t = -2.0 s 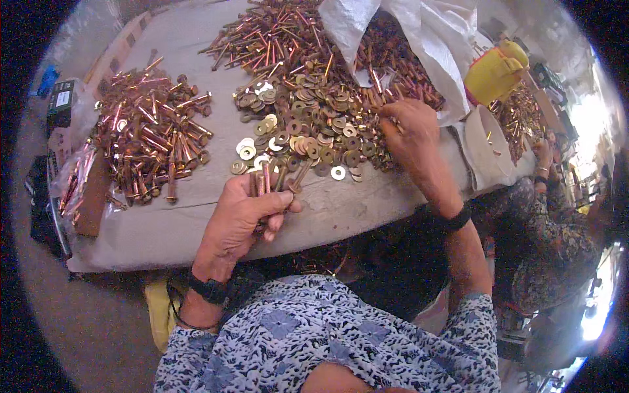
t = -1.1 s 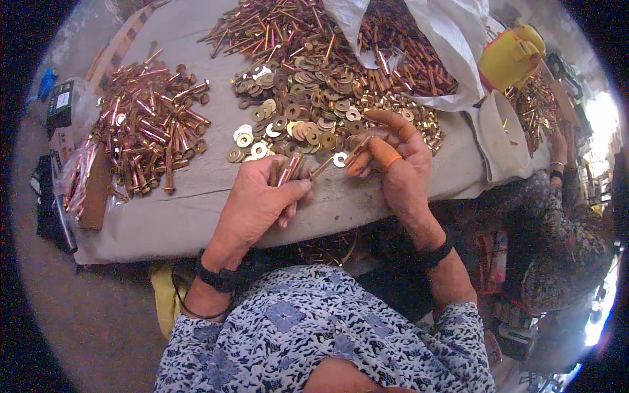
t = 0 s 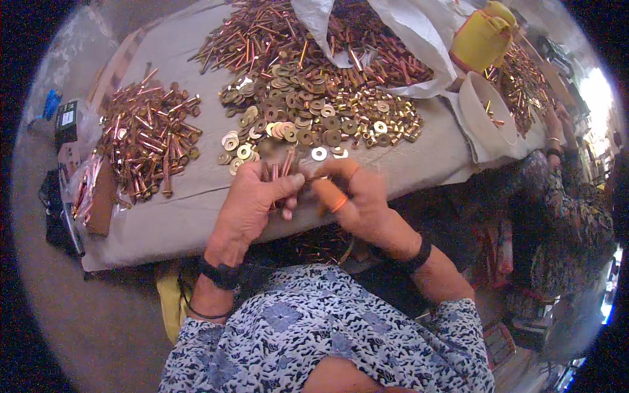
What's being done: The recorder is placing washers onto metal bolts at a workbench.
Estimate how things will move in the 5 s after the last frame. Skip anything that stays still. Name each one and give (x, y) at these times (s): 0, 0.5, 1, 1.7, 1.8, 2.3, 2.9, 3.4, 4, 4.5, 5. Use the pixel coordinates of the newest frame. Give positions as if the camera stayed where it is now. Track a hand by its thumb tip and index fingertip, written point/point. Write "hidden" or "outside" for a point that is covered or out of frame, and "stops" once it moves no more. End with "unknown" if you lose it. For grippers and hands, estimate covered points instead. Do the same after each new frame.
bunch of metal bolts: (278, 175) (292, 180) (291, 179) (290, 176) (290, 174) (292, 177) (294, 179) (297, 175) (290, 176) (290, 176) (296, 178)
long metal bolt: (313, 181) (325, 184) (329, 181) (326, 176) (326, 176) (329, 180) (330, 183) (335, 179) (327, 177) (326, 178) (332, 181)
copper-colored anchor sleeve: (318, 181) (327, 184) (331, 180) (328, 175) (327, 174) (330, 180) (331, 183) (336, 179) (328, 177) (327, 178) (332, 181)
left hand: (302, 174)/(299, 175) (312, 188)/(310, 190) (309, 189)/(303, 199) (309, 184)/(306, 192) (308, 184)/(304, 192) (311, 187)/(306, 196) (312, 190)/(304, 201) (313, 187)/(308, 197) (309, 186)/(305, 192) (308, 187)/(305, 195) (315, 190)/(314, 194)
right hand: (316, 188)/(318, 177) (335, 184)/(334, 179) (365, 151)/(365, 140) (352, 175)/(345, 161) (354, 175)/(344, 161) (353, 176)/(349, 167) (349, 171)/(352, 171) (357, 171)/(358, 167) (352, 163)/(349, 152) (351, 160)/(349, 161) (352, 168)/(352, 171)

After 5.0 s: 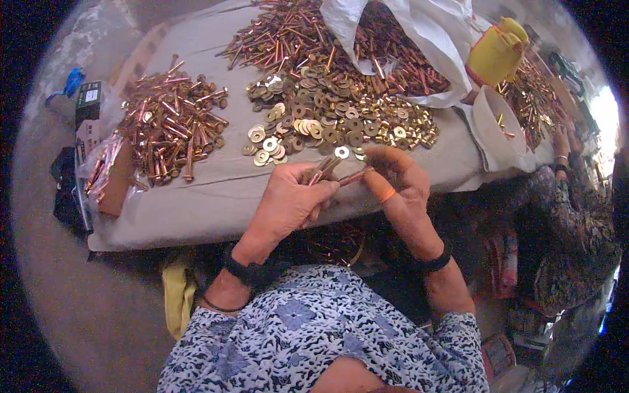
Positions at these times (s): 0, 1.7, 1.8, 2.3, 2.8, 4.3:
bunch of metal bolts: (317, 174) (124, 80) (124, 80) (299, 173) (310, 175) (313, 156)
shiny flat washer: (342, 152) (342, 152) (336, 152) (344, 157) (341, 175) hidden
long metal bolt: hidden hidden hidden (323, 161) hidden (344, 151)
left hand: (335, 186)/(334, 190) (157, 78)/(158, 81) (151, 75)/(153, 78) (322, 174)/(322, 174) (336, 178)/(336, 176) (330, 161)/(324, 173)
right hand: (372, 166)/(371, 170) (350, 156)/(359, 154) (345, 158)/(353, 153) (352, 158)/(352, 152) (350, 176)/(343, 162) (387, 147)/(383, 136)

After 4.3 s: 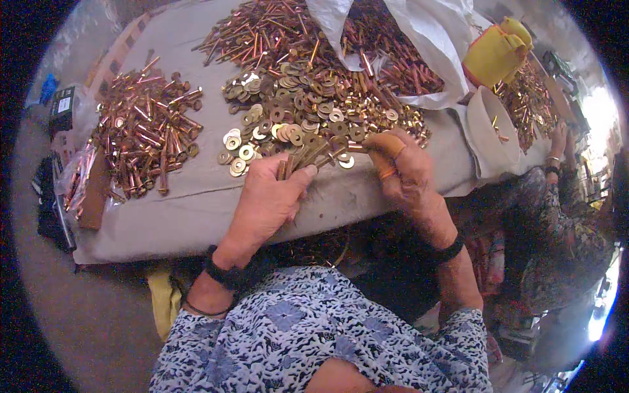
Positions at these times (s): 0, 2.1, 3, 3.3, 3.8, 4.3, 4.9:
bunch of metal bolts: (296, 164) (304, 169) (308, 173) (309, 175) (312, 177) (314, 178) (313, 173)
long metal bolt: (329, 158) (336, 166) (338, 173) (343, 176) stops
copper-colored anchor sleeve: (358, 149) (338, 165) (339, 172) (344, 176) stops
left hand: (314, 170)/(308, 182) (321, 177)/(316, 189) (325, 182)/(319, 191) (326, 188)/(318, 197) (325, 189)/(320, 198) (327, 189)/(321, 197) (328, 185)/(322, 193)
right hand: (376, 153)/(372, 142) (365, 151)/(372, 147) (365, 176)/(360, 164) (365, 178)/(359, 164) (366, 176)/(362, 166) (363, 172)/(366, 172) (367, 163)/(372, 162)

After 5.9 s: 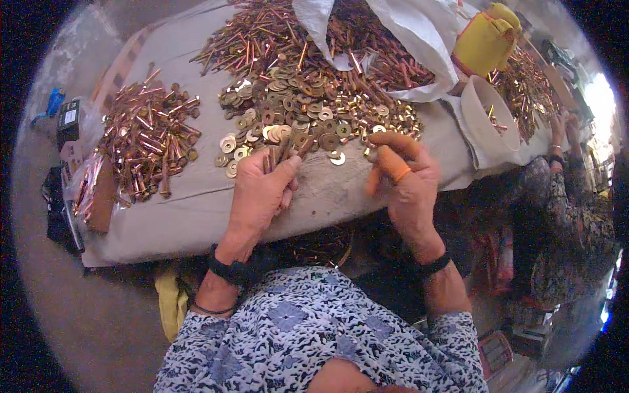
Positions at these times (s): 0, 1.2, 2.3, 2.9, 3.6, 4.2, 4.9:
bunch of metal bolts: (277, 157) (307, 175) (100, 111) (299, 180) (284, 169) (292, 172) (300, 178)
long metal bolt: (304, 149) (342, 174) hidden hidden hidden hidden hidden
copper-colored anchor sleeve: (305, 148) (343, 174) hidden hidden hidden hidden hidden
long metal bolt: hidden hidden hidden (327, 169) (314, 155) (330, 160) (338, 164)
copper-colored anchor sleeve: hidden hidden hidden hidden hidden (379, 109) (368, 146)
brass flat washer: hidden hidden hidden (334, 157) (327, 165) (321, 171) (326, 173)
left hand: (296, 158)/(294, 170) (322, 178)/(312, 182) (120, 111)/(118, 111) (320, 183)/(316, 197) (306, 165)/(318, 169) (318, 170)/(310, 190) (320, 175)/(320, 193)
right hand: (381, 149)/(376, 137) (354, 166)/(359, 163) (366, 138)/(372, 118) (343, 161)/(343, 152) (388, 102)/(392, 84) (380, 123)/(384, 98) (369, 144)/(374, 129)

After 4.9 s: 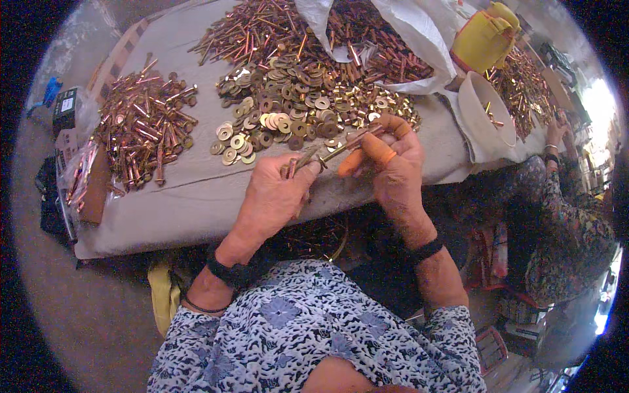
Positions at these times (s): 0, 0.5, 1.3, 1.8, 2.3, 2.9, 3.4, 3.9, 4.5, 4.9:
bunch of metal bolts: (295, 166) (301, 179) (300, 172) (303, 172) (307, 172) (310, 173) (307, 172) (313, 172) (255, 137) (281, 155)
long metal bolt: (334, 153) (340, 180) (337, 168) (338, 169) (338, 170) (340, 173) (341, 168) (345, 168) (279, 124) (315, 145)
copper-colored anchor sleeve: (365, 136) (342, 181) (336, 168) (337, 169) (337, 170) (340, 173) (340, 168) (344, 168) (279, 124) (315, 145)
left hand: (316, 164)/(315, 182) (324, 179)/(323, 186) (320, 174)/(320, 183) (322, 177)/(322, 182) (321, 178)/(320, 188) (325, 181)/(321, 190) (323, 178)/(322, 183) (330, 179)/(329, 184) (277, 130)/(285, 137) (306, 158)/(312, 159)
right hand: (366, 134)/(371, 120) (331, 189)/(343, 180) (366, 146)/(368, 138) (356, 169)/(353, 159) (358, 170)/(353, 162) (354, 167)/(355, 170) (356, 166)/(359, 159) (360, 155)/(362, 155) (390, 161)/(376, 140) (357, 148)/(350, 131)

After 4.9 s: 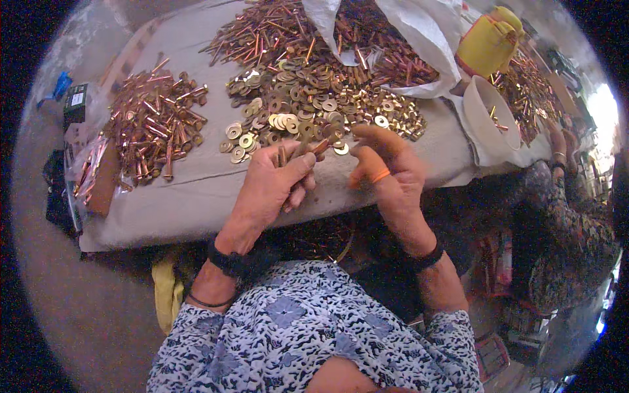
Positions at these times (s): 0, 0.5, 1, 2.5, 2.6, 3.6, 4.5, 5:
bunch of metal bolts: (288, 155) (292, 161) (109, 62) (291, 162) (289, 161) (280, 159) (301, 173) (313, 188)
long metal bolt: hidden hidden hidden (327, 157) (330, 157) (323, 138) (341, 164) (346, 180)
brass flat washer: hidden hidden hidden (327, 164) (325, 164) (316, 145) (331, 166) hidden
copper-colored anchor sleeve: hidden hidden hidden hidden hidden (374, 99) (359, 158) (351, 179)
left hand: (312, 158)/(319, 160) (316, 163)/(322, 164) (122, 53)/(123, 57) (318, 157)/(316, 174) (316, 156)/(315, 172) (307, 146)/(316, 154) (321, 169)/(320, 166) (332, 188)/(333, 183)
right hand: (362, 149)/(356, 133) (353, 146)/(353, 144) (340, 146)/(352, 146) (342, 164)/(340, 141) (347, 158)/(347, 135) (378, 107)/(375, 94) (367, 160)/(361, 147) (360, 160)/(357, 152)

